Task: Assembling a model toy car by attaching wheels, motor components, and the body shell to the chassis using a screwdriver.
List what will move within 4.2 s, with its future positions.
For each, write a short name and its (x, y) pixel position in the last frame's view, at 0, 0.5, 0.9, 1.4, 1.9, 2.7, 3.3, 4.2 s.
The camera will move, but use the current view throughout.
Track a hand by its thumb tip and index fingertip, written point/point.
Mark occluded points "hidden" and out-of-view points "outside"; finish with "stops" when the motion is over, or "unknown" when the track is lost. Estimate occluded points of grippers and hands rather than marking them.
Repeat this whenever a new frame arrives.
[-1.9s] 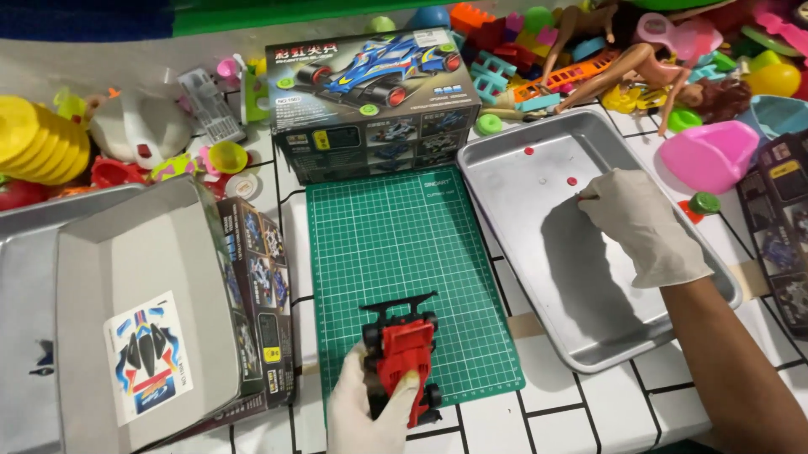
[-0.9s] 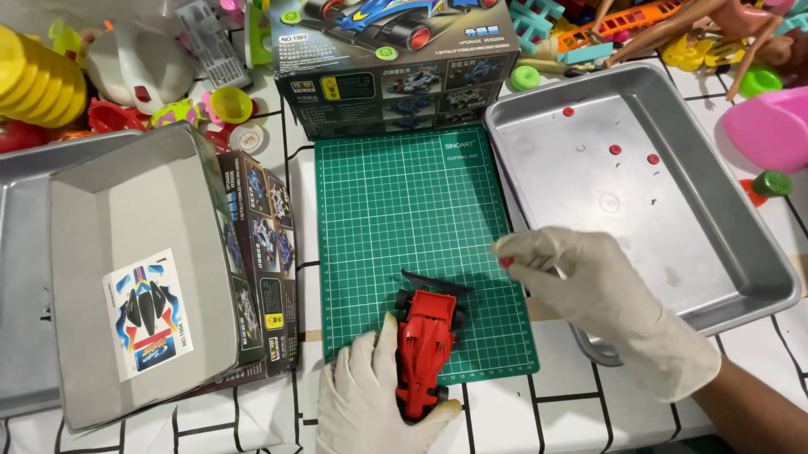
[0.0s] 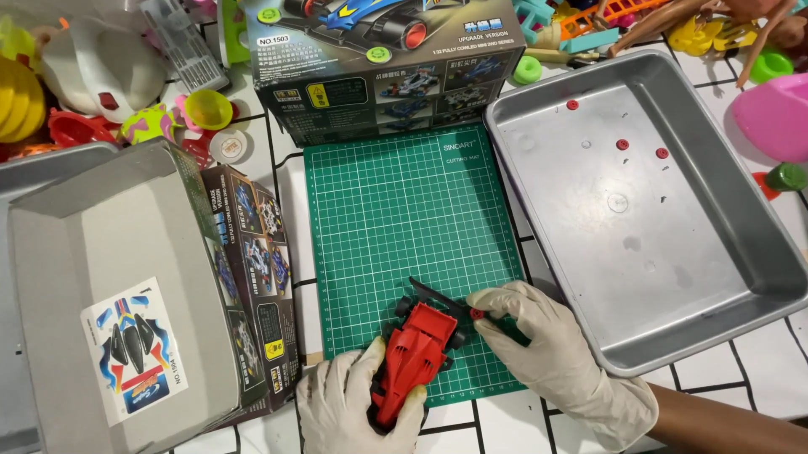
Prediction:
red toy car: (413, 358) (413, 356) (412, 356) (411, 361) (412, 364) (433, 378) (436, 382) (447, 374)
small red guide roller: (476, 314) (491, 374) stops
small red guide roller: (662, 153) (662, 153) (662, 153) (662, 153) (595, 211) (483, 310) (476, 312) (496, 452)
left hand: (420, 392)/(381, 342) (421, 392)/(378, 344) (422, 389)/(379, 344) (433, 412)/(368, 338) (433, 419)/(374, 347) (396, 412)/(376, 366) (405, 411)/(385, 365) (403, 392)/(388, 359)
right hand: (478, 318)/(483, 316) (493, 373)/(496, 335) (491, 367)/(497, 296) (675, 212)/(657, 182) (688, 155)/(675, 171) (497, 321)/(479, 295) (485, 328)/(469, 294) (603, 211)/(595, 199)

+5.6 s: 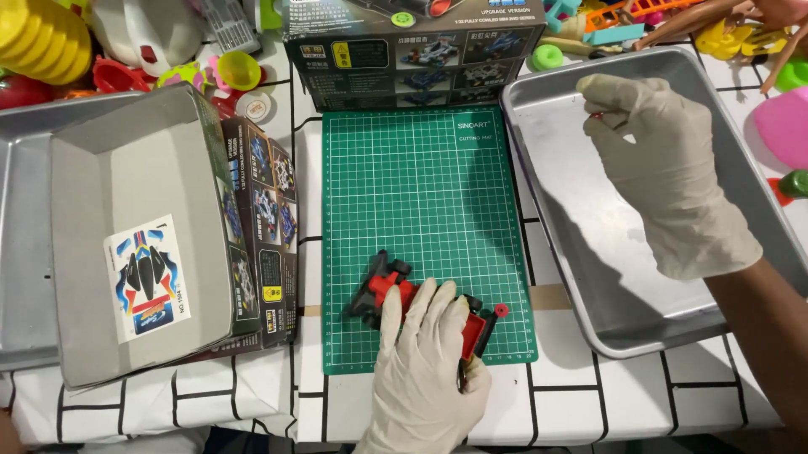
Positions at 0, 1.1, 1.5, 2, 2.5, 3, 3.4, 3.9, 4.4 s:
red toy car: (427, 315) (435, 336) (436, 334) (438, 335) (441, 333) (437, 336) (461, 328) (414, 333) (408, 334)
small red guide roller: (596, 116) (476, 271) (472, 269) (475, 356) stops
small red guide roller: (589, 92) (589, 92) (589, 92) (589, 92) (589, 92) (566, 131) (543, 170) (506, 234) (460, 285)
left hand: (469, 365)/(461, 304) (456, 402)/(446, 313) (452, 403)/(443, 313) (452, 402)/(443, 315) (466, 404)/(442, 305) (491, 377)/(399, 311) (471, 358)/(447, 290) (388, 357)/(420, 297) (390, 368)/(417, 300)
right hand: (599, 128)/(583, 88) (480, 283)/(480, 262) (477, 281)/(469, 246) (480, 285)/(475, 236) (555, 308)/(554, 278) (593, 92)/(603, 99) (618, 92)/(612, 108) (512, 241)/(501, 228) (467, 293)/(457, 276)

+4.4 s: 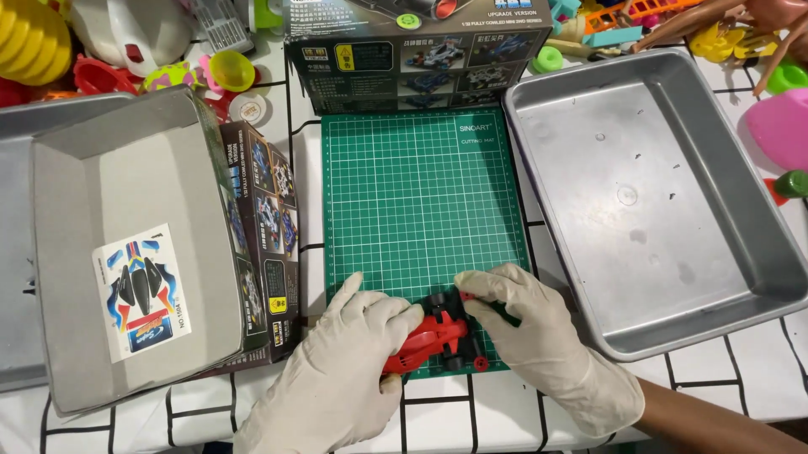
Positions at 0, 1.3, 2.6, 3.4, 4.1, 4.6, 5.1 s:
red toy car: (412, 346) (412, 350) (404, 347) (411, 331) stops
tiny black screw: (674, 166) (674, 166) hidden hidden (480, 277) (474, 281) (465, 282)
left hand: (394, 381)/(420, 310) (396, 386)/(420, 314) (396, 356)/(407, 305) (401, 373)/(399, 284) (433, 346)/(426, 299) stops
right hand: (470, 302)/(461, 286) (472, 313)/(465, 271) (665, 193)/(664, 181) (649, 174)/(645, 155) (493, 285)/(490, 270) (498, 283)/(487, 287) (484, 289)/(500, 274)

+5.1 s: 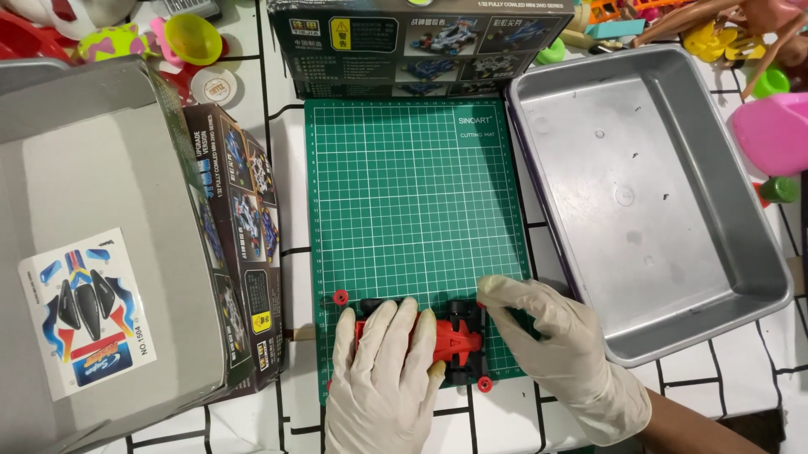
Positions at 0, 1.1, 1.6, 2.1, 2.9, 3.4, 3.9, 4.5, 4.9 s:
red toy car: (417, 342) (419, 342) (417, 342) (416, 341) (420, 336) (412, 323) stops
tiny black screw: (480, 298) (481, 297) hidden hidden (473, 278) stops
tiny black screw: (665, 195) (665, 195) (665, 195) (665, 195) hidden hidden (585, 266) (482, 350) (477, 352)
left hand: (442, 361)/(430, 313) (443, 361)/(430, 313) (441, 362)/(430, 314) (442, 366)/(430, 313) (415, 354)/(430, 315) (427, 354)/(417, 301) (430, 347)/(424, 303) (429, 346)/(422, 302) (425, 343)/(421, 302)
right hand: (490, 299)/(522, 292) (491, 303)/(488, 290) (496, 305)/(485, 277) (496, 298)/(475, 281) (711, 196)/(690, 183) (681, 199)/(664, 183) (615, 271)/(608, 274) (497, 363)/(495, 360) (484, 361)/(484, 350)

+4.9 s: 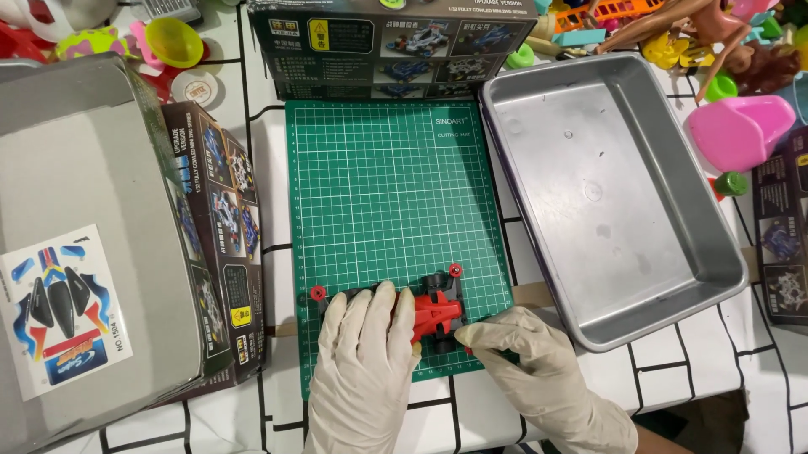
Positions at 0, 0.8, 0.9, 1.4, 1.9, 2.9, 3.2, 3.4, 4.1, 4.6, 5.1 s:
tiny black screw: (461, 340) (460, 345) (461, 347) (462, 345) (464, 344) (465, 344) (466, 343) (467, 340) (466, 341) (465, 341) (469, 368)
right hand: (467, 349)/(467, 337) (472, 343)/(470, 351) (472, 344)/(469, 350) (480, 342)/(465, 344) (481, 346)/(463, 340) (474, 346)/(474, 351) (469, 360)/(468, 338) (476, 353)/(464, 324) (473, 351)/(468, 338) (486, 346)/(463, 327) (477, 349)/(465, 337)

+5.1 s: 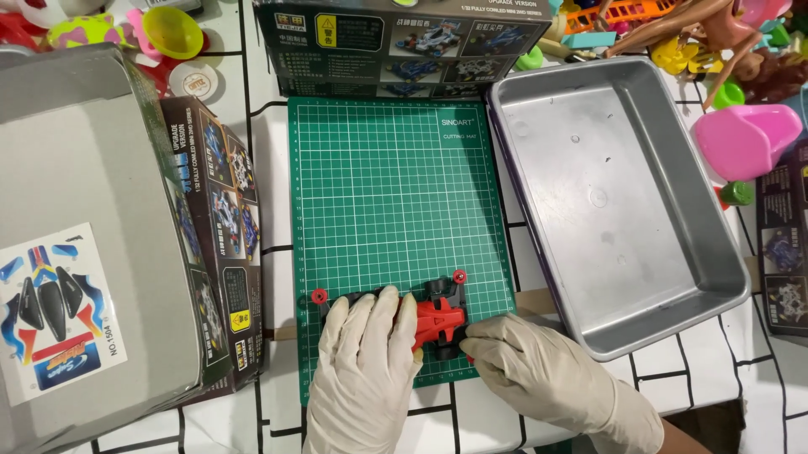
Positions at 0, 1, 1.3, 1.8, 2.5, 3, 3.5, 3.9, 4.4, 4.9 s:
red toy car: (403, 323) (414, 327) (419, 327) (433, 333) (431, 353) stops
tiny black screw: (475, 385) outside outside outside hidden hidden hidden hidden hidden hidden
tiny black screw: (609, 159) hidden hidden hidden (478, 256) (453, 265) (449, 269) stops
left hand: (415, 340)/(409, 299) (411, 341)/(419, 300) (411, 335)/(438, 310) (451, 356)/(394, 289) (452, 392)/(416, 298) (447, 394)/(414, 305) stops
right hand: (479, 357)/(467, 345) (645, 160)/(629, 161) (628, 159)/(618, 170) (630, 171)/(636, 181) (497, 269)/(524, 318) (464, 273)/(452, 258) (462, 275)/(448, 259) (464, 274)/(452, 261) (466, 278)/(453, 260) (471, 275)/(461, 286)

